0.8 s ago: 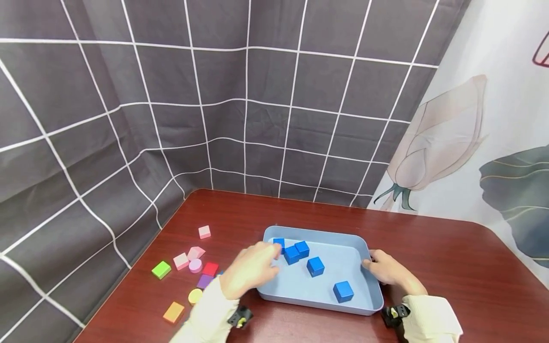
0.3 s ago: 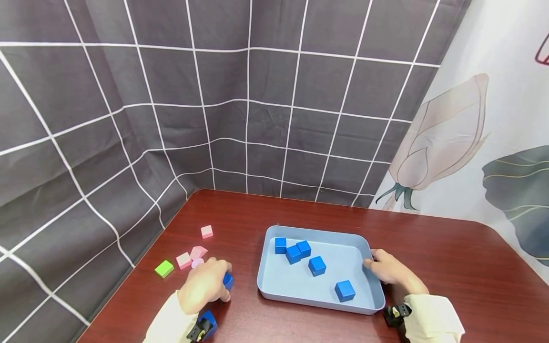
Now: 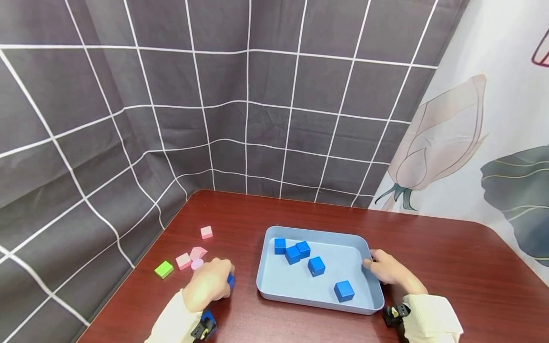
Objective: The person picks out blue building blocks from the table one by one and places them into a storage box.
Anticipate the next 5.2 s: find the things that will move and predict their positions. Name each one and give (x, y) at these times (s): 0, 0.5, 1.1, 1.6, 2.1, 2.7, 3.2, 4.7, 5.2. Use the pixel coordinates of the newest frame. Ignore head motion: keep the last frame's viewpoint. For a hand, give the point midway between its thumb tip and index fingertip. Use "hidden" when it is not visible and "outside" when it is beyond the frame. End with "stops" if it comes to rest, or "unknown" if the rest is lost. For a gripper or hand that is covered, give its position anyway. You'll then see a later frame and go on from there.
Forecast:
blue cube block: (230, 281) (243, 260) (272, 246) (285, 259) (287, 268) stops
left hand: (231, 289) (244, 270) (279, 253) (290, 264) (291, 271) (290, 275) (292, 275) (225, 314) (216, 331)

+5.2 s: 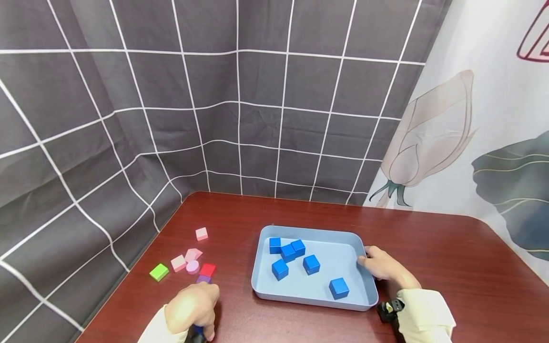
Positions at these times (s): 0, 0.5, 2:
blue cube block: (199, 330) hidden (296, 266)
left hand: (211, 331) (211, 325) (304, 269)

